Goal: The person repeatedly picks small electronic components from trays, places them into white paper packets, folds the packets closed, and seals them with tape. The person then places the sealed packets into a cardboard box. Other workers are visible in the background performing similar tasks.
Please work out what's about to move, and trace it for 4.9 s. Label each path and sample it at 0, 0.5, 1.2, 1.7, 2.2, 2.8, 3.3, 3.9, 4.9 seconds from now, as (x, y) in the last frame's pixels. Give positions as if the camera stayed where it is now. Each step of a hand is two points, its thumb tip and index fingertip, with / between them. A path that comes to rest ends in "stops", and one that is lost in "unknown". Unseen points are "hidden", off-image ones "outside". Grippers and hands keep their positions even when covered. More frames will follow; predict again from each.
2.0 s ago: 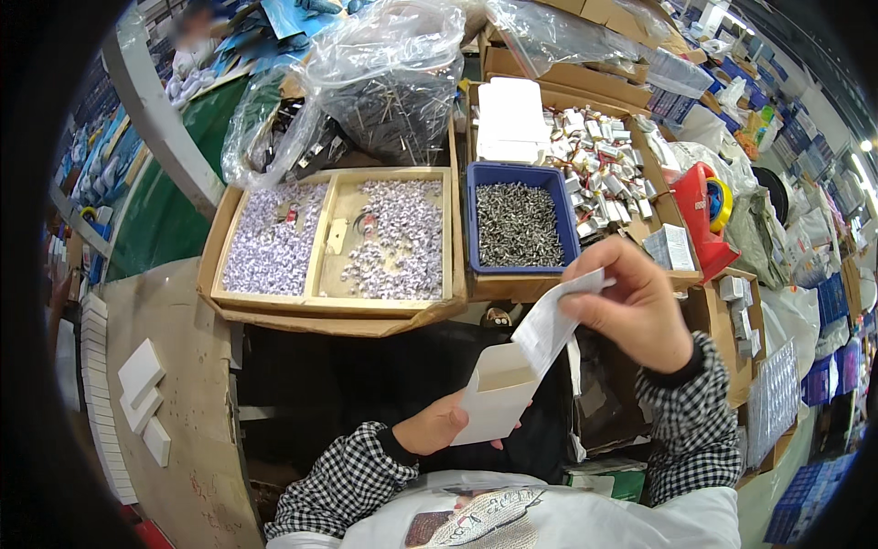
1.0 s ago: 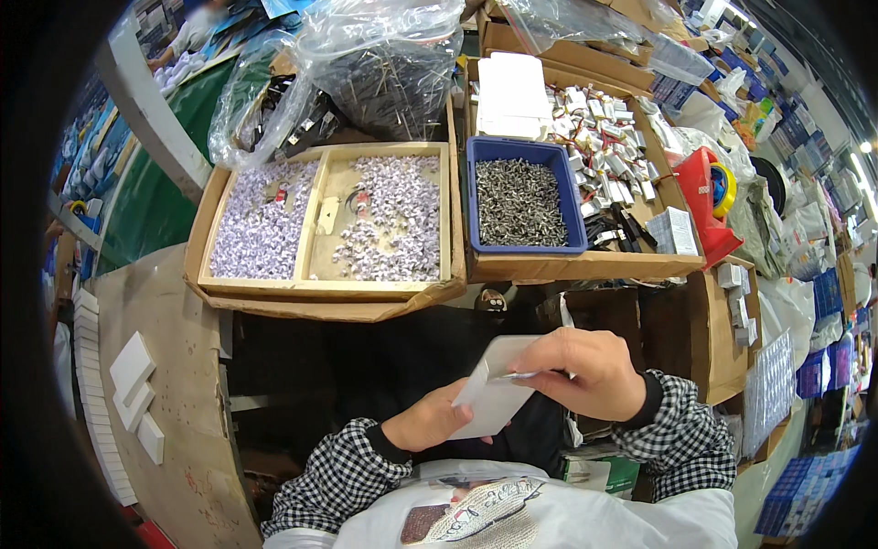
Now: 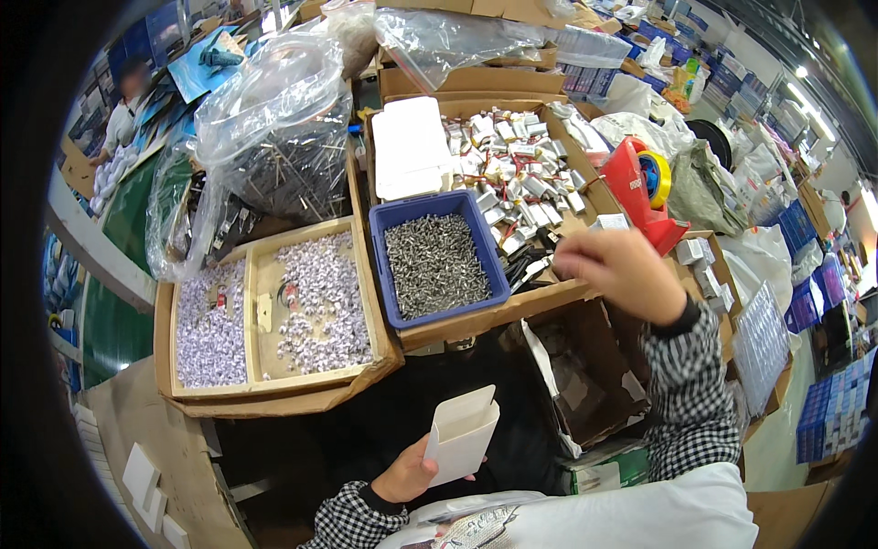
small white paper box: (462, 436) (463, 432) (458, 431) (455, 431) (452, 436) (426, 432) (427, 438) (431, 425) (410, 428)
right hand: (565, 273)/(563, 266) (559, 247)/(553, 237) (536, 208)/(533, 195) (558, 237)/(564, 234) (555, 231)/(563, 224) (421, 427)/(415, 413) (433, 443)/(417, 432) (469, 408)/(447, 391) (306, 269)/(308, 262)

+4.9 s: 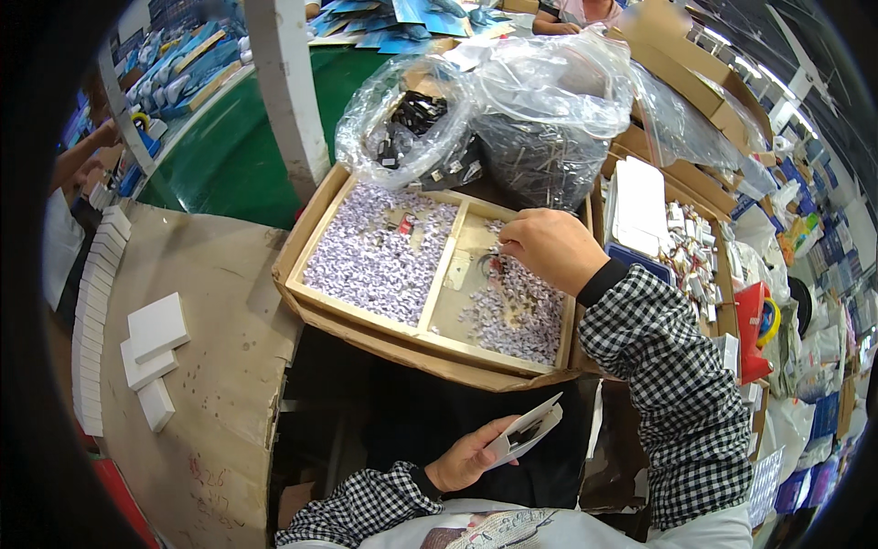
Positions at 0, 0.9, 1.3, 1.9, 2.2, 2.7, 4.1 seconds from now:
small white paper box: (525, 432) (522, 418) (502, 422) (555, 455) (560, 456) (555, 448) (539, 464)
pinch of small white plastic parts: (499, 248) (412, 228) (468, 254) (580, 436) hidden hidden hidden
left hand: (486, 451)/(525, 417) (471, 439)/(515, 408) (450, 423)/(519, 405) (522, 443)/(576, 433) (531, 449)/(578, 435) (523, 442)/(566, 427) (515, 458)/(520, 432)
right hand: (509, 251)/(510, 245) (424, 226)/(429, 221) (472, 253)/(471, 254) (595, 439)/(595, 425) (606, 444)/(600, 431) (613, 317)/(614, 309) (560, 466)/(572, 440)

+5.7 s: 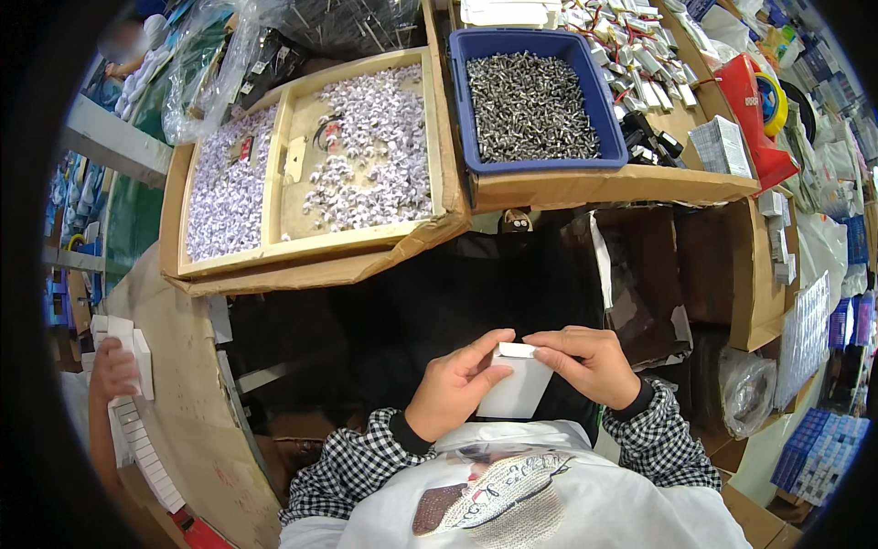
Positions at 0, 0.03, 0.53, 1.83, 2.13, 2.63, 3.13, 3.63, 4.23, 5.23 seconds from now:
small white paper box: (514, 382) (514, 382) (520, 388) (522, 395) (523, 400) (517, 395) (521, 391) (523, 382) (530, 386) (514, 372)
piece of clear tape: hidden hidden hidden hidden hidden hidden hidden hidden (781, 143) (757, 211)
left hand: (508, 370)/(509, 331) (508, 372)/(510, 331) (511, 386)/(522, 340) (501, 375)/(517, 358) (500, 389)/(520, 376) (492, 402)/(508, 377) (513, 397)/(523, 378) (511, 371)/(513, 355) (515, 370)/(518, 352) (501, 360)/(499, 338)
right hand: (537, 357)/(529, 340) (538, 356)/(531, 339) (544, 367)/(539, 354) (560, 376)/(549, 364) (560, 394)/(549, 376) (543, 400)/(539, 372) (546, 393)/(546, 366) (805, 218)/(803, 205) (791, 144)/(776, 141) (764, 218)/(758, 217)

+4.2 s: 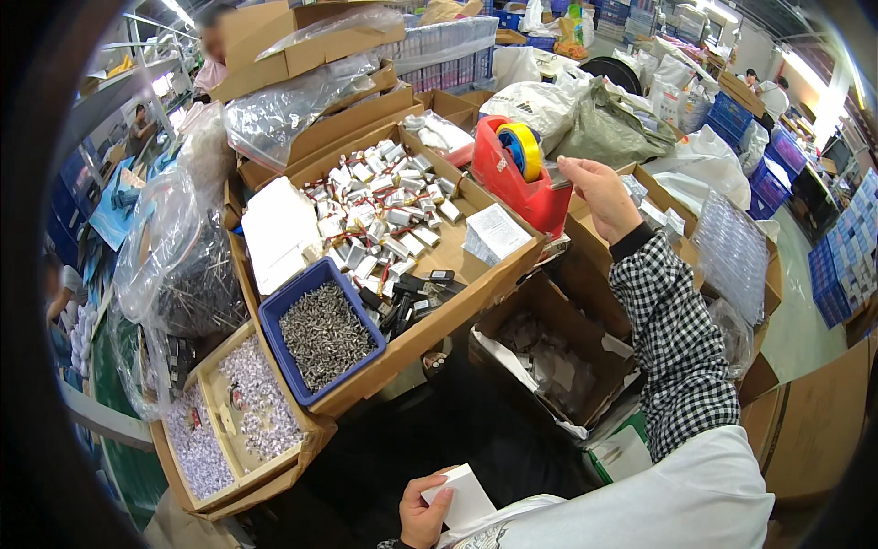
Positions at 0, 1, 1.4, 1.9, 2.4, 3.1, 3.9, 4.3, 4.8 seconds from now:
small white paper box: (461, 498) (447, 495) (455, 495) (452, 493) (453, 490) (417, 510) hidden hidden hidden
small white paper box: (280, 228) (280, 228) (280, 228) (280, 228) (280, 228) (280, 228) (280, 228) (283, 225) (288, 206)
piece of clear tape: (554, 166) (555, 255) (460, 468) (449, 478) (448, 476) hidden hidden hidden hidden
left hand: (450, 491)/(445, 479) (437, 490)/(426, 476) (448, 499)/(435, 481) (451, 504)/(430, 488) (449, 504)/(432, 476) (388, 509)/(380, 497) outside (318, 505)/(318, 497) (325, 505)/(325, 496)
right hand: (560, 160)/(553, 167) (566, 254)/(561, 258) (461, 476)/(455, 452) (449, 480)/(449, 464) (448, 480)/(451, 463) (435, 490)/(421, 478) (387, 476)/(374, 468) (314, 238)/(331, 234) (301, 191)/(321, 199)

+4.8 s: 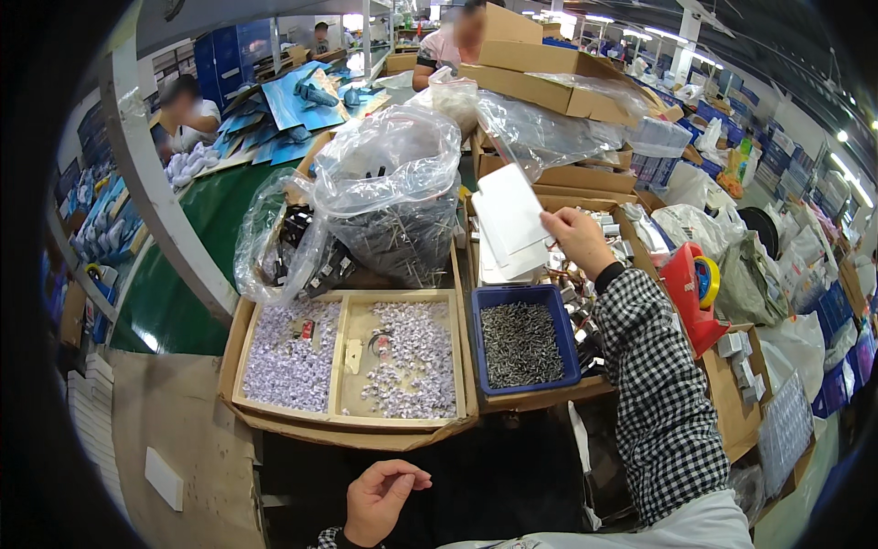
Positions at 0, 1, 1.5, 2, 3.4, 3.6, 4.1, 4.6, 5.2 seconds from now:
small white paper box: (510, 215) (496, 478) (494, 463) (499, 479) (508, 507) (510, 509) (511, 513) (519, 510) (516, 486)
left hand: (410, 478)/(417, 470) (494, 510)/(459, 446) (501, 497)/(459, 450) (480, 484)/(470, 455) (492, 506)/(493, 483) (492, 503)/(493, 493) (495, 501)/(495, 486) (512, 505)/(506, 481) (519, 504)/(498, 455)
right hand: (542, 216)/(548, 231) (522, 491)/(507, 443) (526, 495)/(509, 451) (527, 486)/(513, 462) (532, 501)/(530, 484) (533, 495)/(531, 480) (536, 496)/(530, 486) (531, 502)/(521, 480) (526, 475)/(523, 456)

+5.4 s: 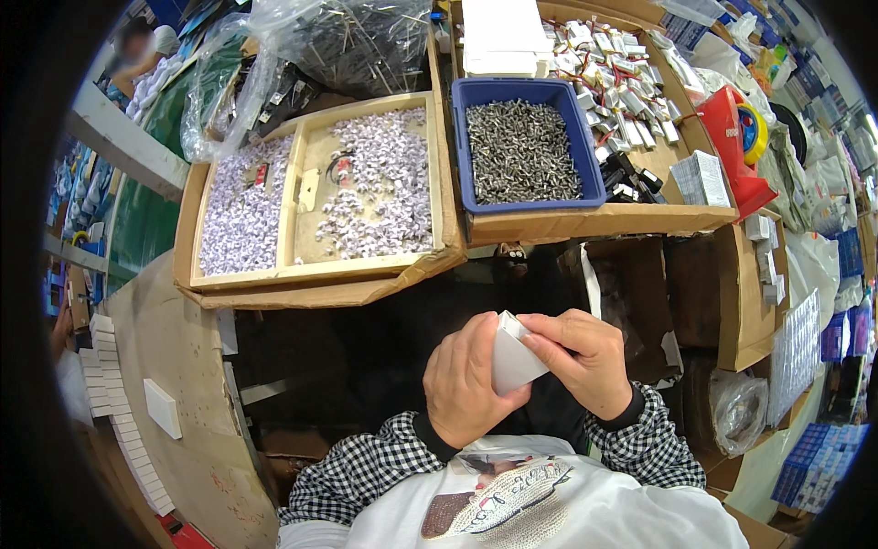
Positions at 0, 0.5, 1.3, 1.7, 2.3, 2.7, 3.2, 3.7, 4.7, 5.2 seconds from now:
small white paper box: (516, 355) (518, 393) (515, 395) (513, 391) (501, 378) (502, 379) (499, 383) (501, 379) (508, 386) (505, 374)
piece of clear tape: hidden hidden hidden hidden (759, 183) (762, 172) (762, 195) (724, 234) (545, 349) (525, 350)
left hand: (515, 376)/(493, 314) (523, 388)/(509, 333) (510, 389)/(511, 357) (508, 387)/(509, 362) (492, 359)/(488, 337) (494, 359)/(489, 338) (491, 364)/(486, 342) (487, 365)/(482, 338) (505, 382)/(521, 351) (504, 381)/(497, 345)
right hand: (526, 342)/(525, 318) (528, 385)/(513, 347) (544, 385)/(541, 361) (540, 380)/(538, 362) (771, 184)/(762, 181) (771, 179)/(758, 176) (772, 207)/(763, 204) (736, 240)/(728, 244) (547, 358)/(546, 326) (529, 361)/(533, 333)

